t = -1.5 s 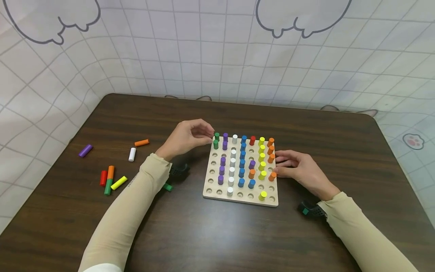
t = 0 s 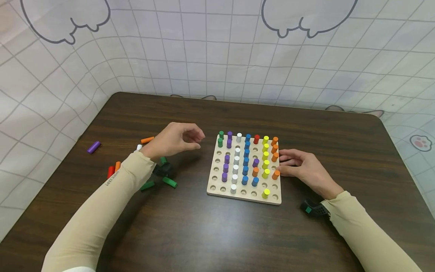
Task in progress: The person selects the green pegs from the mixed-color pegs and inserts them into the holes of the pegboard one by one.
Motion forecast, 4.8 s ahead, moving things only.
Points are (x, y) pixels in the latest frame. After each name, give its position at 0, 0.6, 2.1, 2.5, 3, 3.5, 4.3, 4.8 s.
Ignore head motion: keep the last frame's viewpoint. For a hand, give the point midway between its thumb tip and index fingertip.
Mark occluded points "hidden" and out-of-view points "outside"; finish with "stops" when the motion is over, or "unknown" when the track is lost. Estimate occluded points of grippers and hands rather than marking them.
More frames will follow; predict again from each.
green peg: (170, 182) (170, 182) (171, 183) (173, 181) (176, 181) (183, 181) (190, 175) (196, 165)
left hand: (201, 143) (187, 145) (178, 179) (179, 179) (183, 180) (187, 181) (192, 176) (197, 167)

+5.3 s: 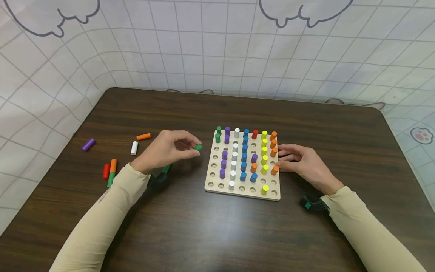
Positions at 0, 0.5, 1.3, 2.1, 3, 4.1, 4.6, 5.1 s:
green peg: (198, 148) (205, 139) (210, 137) (215, 142) (216, 144) stops
left hand: (200, 151) (206, 143) (211, 139) (215, 143) (216, 145) (217, 146) (215, 144) (212, 141)

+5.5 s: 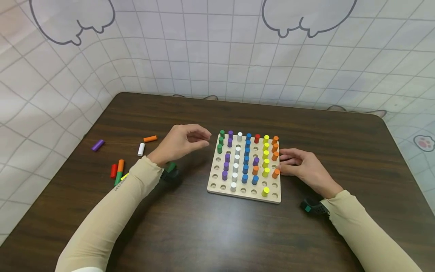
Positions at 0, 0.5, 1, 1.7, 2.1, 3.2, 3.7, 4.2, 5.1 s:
green peg: hidden (148, 183) (148, 183) (148, 183) (148, 183) (157, 181) (163, 178) stops
left hand: (208, 142) (200, 139) (190, 138) (176, 142) (171, 144) (167, 150) stops

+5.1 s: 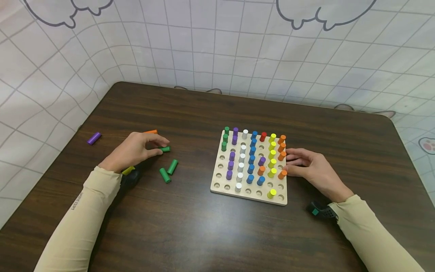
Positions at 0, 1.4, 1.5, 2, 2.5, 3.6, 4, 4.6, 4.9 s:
green peg: (164, 150) (165, 148) (165, 147) (166, 146) (167, 145) (178, 133) (191, 128) (209, 126) (215, 128)
left hand: (166, 149) (166, 148) (166, 148) (167, 147) (170, 146) (180, 135) (192, 131) (210, 129) (216, 131)

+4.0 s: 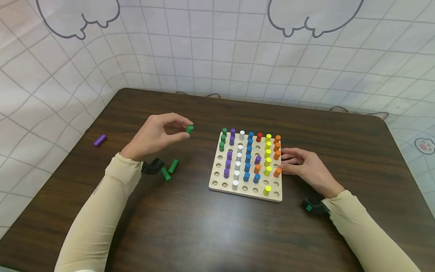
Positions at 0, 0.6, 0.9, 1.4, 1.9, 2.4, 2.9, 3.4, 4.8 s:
green peg: (190, 129) (207, 127) (212, 129) (214, 135) (215, 141) (217, 145) (219, 148) (220, 152) (220, 154)
left hand: (191, 132) (208, 130) (213, 131) (214, 137) (215, 144) (216, 146) (218, 150) (219, 153) (219, 154)

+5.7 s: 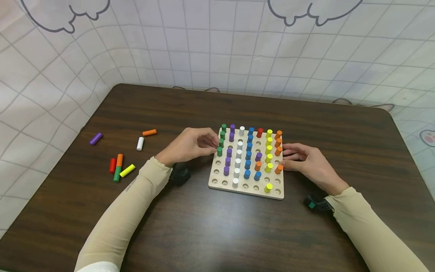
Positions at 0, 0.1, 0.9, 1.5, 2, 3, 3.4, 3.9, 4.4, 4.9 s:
left hand: (216, 148) (215, 148) (202, 146) (192, 147) (184, 148) (176, 153) (176, 157) (177, 158) (178, 159) (175, 159)

